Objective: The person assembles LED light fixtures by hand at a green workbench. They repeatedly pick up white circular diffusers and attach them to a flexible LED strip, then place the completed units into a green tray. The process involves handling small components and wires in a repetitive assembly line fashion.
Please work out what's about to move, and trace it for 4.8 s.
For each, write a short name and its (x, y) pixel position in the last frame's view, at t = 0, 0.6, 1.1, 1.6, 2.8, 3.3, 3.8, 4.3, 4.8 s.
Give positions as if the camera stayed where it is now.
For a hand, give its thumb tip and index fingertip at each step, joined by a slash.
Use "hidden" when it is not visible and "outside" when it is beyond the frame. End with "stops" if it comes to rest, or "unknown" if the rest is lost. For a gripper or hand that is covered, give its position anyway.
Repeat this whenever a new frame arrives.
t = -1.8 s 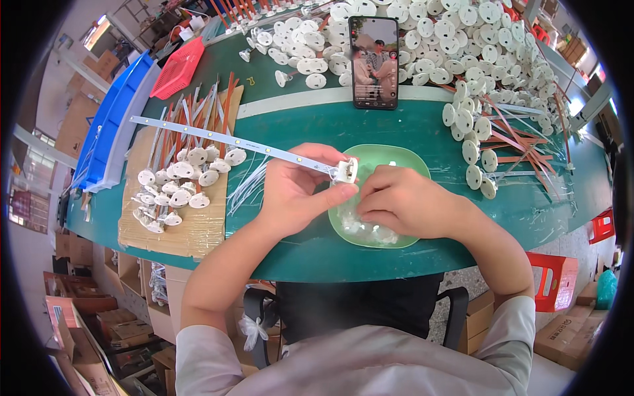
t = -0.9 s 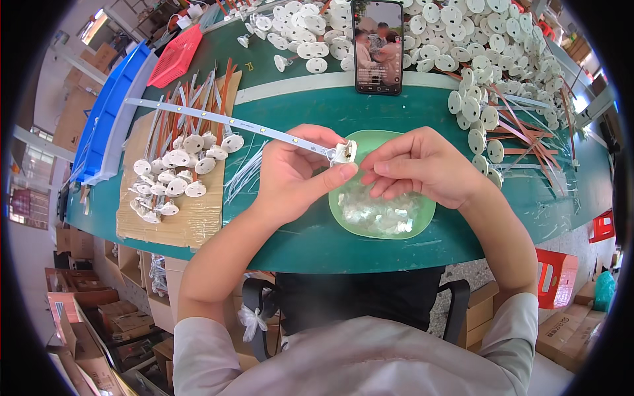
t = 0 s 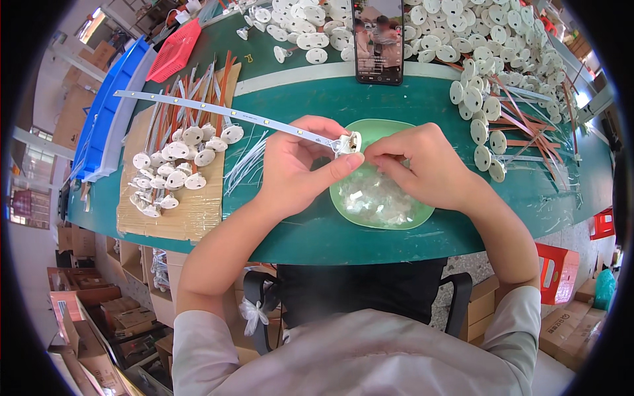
LED strip with round white base: (250, 118) (253, 127) (254, 148) (239, 166) (273, 158) (266, 154) (267, 154) hidden hidden
left hand: (350, 160)/(344, 132) (357, 174)/(349, 138) (371, 209)/(376, 173) (371, 187)/(369, 161) (344, 196)/(345, 123) (350, 197)/(354, 137) (352, 197)/(353, 131) (160, 112)/(152, 90) (240, 101)/(225, 96)
right hand: (383, 162)/(375, 160) (382, 148)/(378, 136) (371, 152)/(365, 149) (378, 146)/(376, 141) (371, 169)/(373, 163) (371, 173)/(370, 170) (367, 171)/(367, 164) (429, 153)/(438, 151) (511, 166)/(510, 157)

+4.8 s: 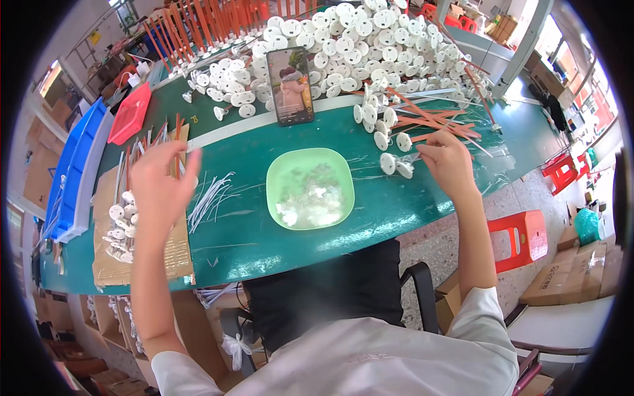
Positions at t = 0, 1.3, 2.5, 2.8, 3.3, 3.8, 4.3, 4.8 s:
LED strip with round white base: (416, 156) (222, 128) (228, 138) (209, 145) (201, 185) stops
LED strip with round white base: (426, 162) (398, 159) stops
left hand: (194, 152)/(183, 150) (286, 194)/(298, 173) (279, 202)/(288, 176) (272, 186)/(273, 158) (282, 189)/(274, 157) (286, 194)/(280, 162) stops
right hand: (424, 156)/(421, 149) (278, 176)/(259, 155) (290, 195)/(282, 179) (292, 180)/(283, 160) (304, 199)/(301, 197) (301, 201)/(295, 191) (301, 201)/(289, 194) (299, 188)/(292, 180)

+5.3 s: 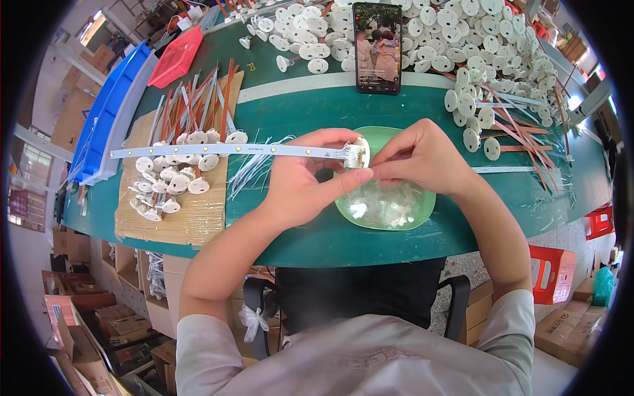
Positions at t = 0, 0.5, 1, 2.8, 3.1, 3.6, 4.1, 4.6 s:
LED strip with round white base: (254, 149) (254, 153) (255, 165) (249, 121) (250, 125) (244, 125) (242, 135) (259, 171)
left hand: (361, 176)/(358, 137) (367, 182)/(361, 139) (371, 209)/(381, 168) (364, 212)/(366, 178) (363, 213)/(366, 180) (364, 211)/(366, 178) (366, 206)/(367, 172) (355, 182)/(349, 130)
right hand: (376, 172)/(374, 170) (379, 141)/(375, 144) (382, 129)/(371, 128) (380, 167)/(378, 163) (382, 168)/(382, 166) (381, 166)/(377, 160) (382, 163)/(381, 161) (389, 155)/(391, 150)

